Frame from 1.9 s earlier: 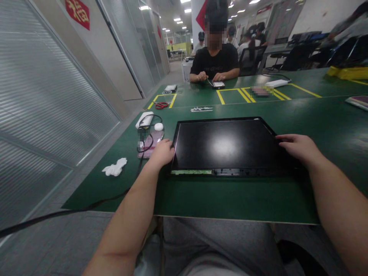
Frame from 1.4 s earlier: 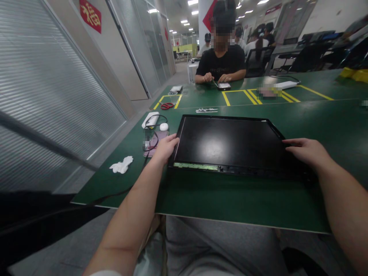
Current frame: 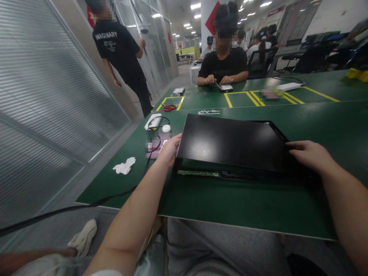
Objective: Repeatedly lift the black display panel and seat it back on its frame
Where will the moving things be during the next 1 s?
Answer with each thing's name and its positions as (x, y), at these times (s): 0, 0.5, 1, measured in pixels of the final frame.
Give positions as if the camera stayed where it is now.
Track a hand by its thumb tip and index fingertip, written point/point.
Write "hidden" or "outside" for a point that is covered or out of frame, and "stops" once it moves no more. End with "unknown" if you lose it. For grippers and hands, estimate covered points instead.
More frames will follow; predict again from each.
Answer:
black display panel: (236, 143) (236, 141) (236, 134)
right hand: (290, 151)/(285, 146) (288, 149)/(285, 142) (289, 141)/(291, 139)

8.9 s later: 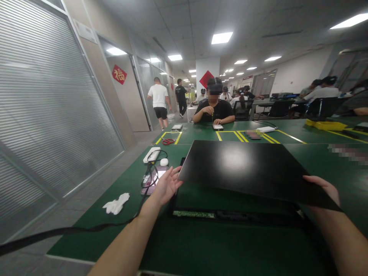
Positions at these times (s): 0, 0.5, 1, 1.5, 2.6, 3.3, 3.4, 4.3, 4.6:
black display panel: (244, 169) (233, 176) (227, 174) (228, 172) (232, 175) stops
left hand: (174, 167)/(181, 167) (182, 176)/(184, 167) (184, 180)/(183, 168) (185, 181)/(182, 171) (189, 182)/(186, 171) (186, 183)/(183, 175) stops

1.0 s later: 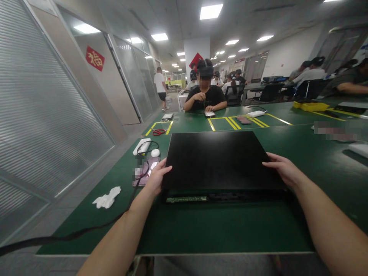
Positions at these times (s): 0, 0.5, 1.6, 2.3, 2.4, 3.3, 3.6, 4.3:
left hand: (174, 168)/(173, 157) (175, 169)/(173, 159) (180, 169)/(177, 160) (177, 172)/(174, 163) stops

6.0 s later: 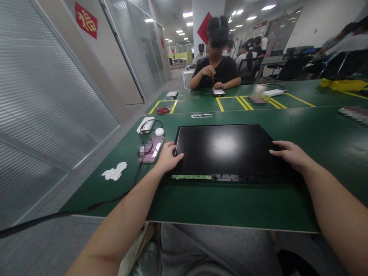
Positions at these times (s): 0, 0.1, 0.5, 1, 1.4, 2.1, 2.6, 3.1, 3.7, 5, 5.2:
left hand: (182, 155)/(179, 149) (182, 155)/(179, 149) (182, 155)/(180, 147) (182, 155)/(180, 148) (182, 155)/(181, 147) (181, 155)/(181, 146) (180, 154)/(180, 145) (175, 154)/(178, 145) (177, 149)/(175, 140) (177, 145)/(173, 139) (178, 142)/(174, 140)

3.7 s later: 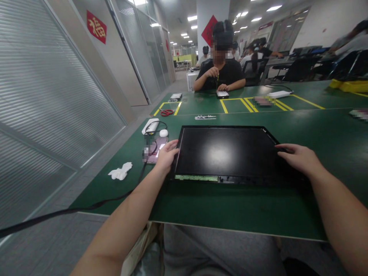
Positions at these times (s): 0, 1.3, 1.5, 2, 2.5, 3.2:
left hand: (180, 151)/(179, 141) (181, 146)/(177, 141) (182, 144)/(178, 141) (182, 143)/(182, 141) (185, 147)/(186, 140) (184, 148)/(184, 135)

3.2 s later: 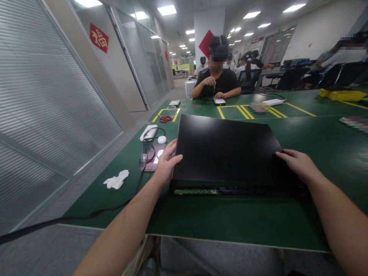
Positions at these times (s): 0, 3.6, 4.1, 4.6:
black display panel: (231, 151) hidden hidden (267, 136)
left hand: (183, 156)/(183, 142) (186, 164)/(187, 157) (186, 164)/(187, 158) (175, 150)/(175, 146)

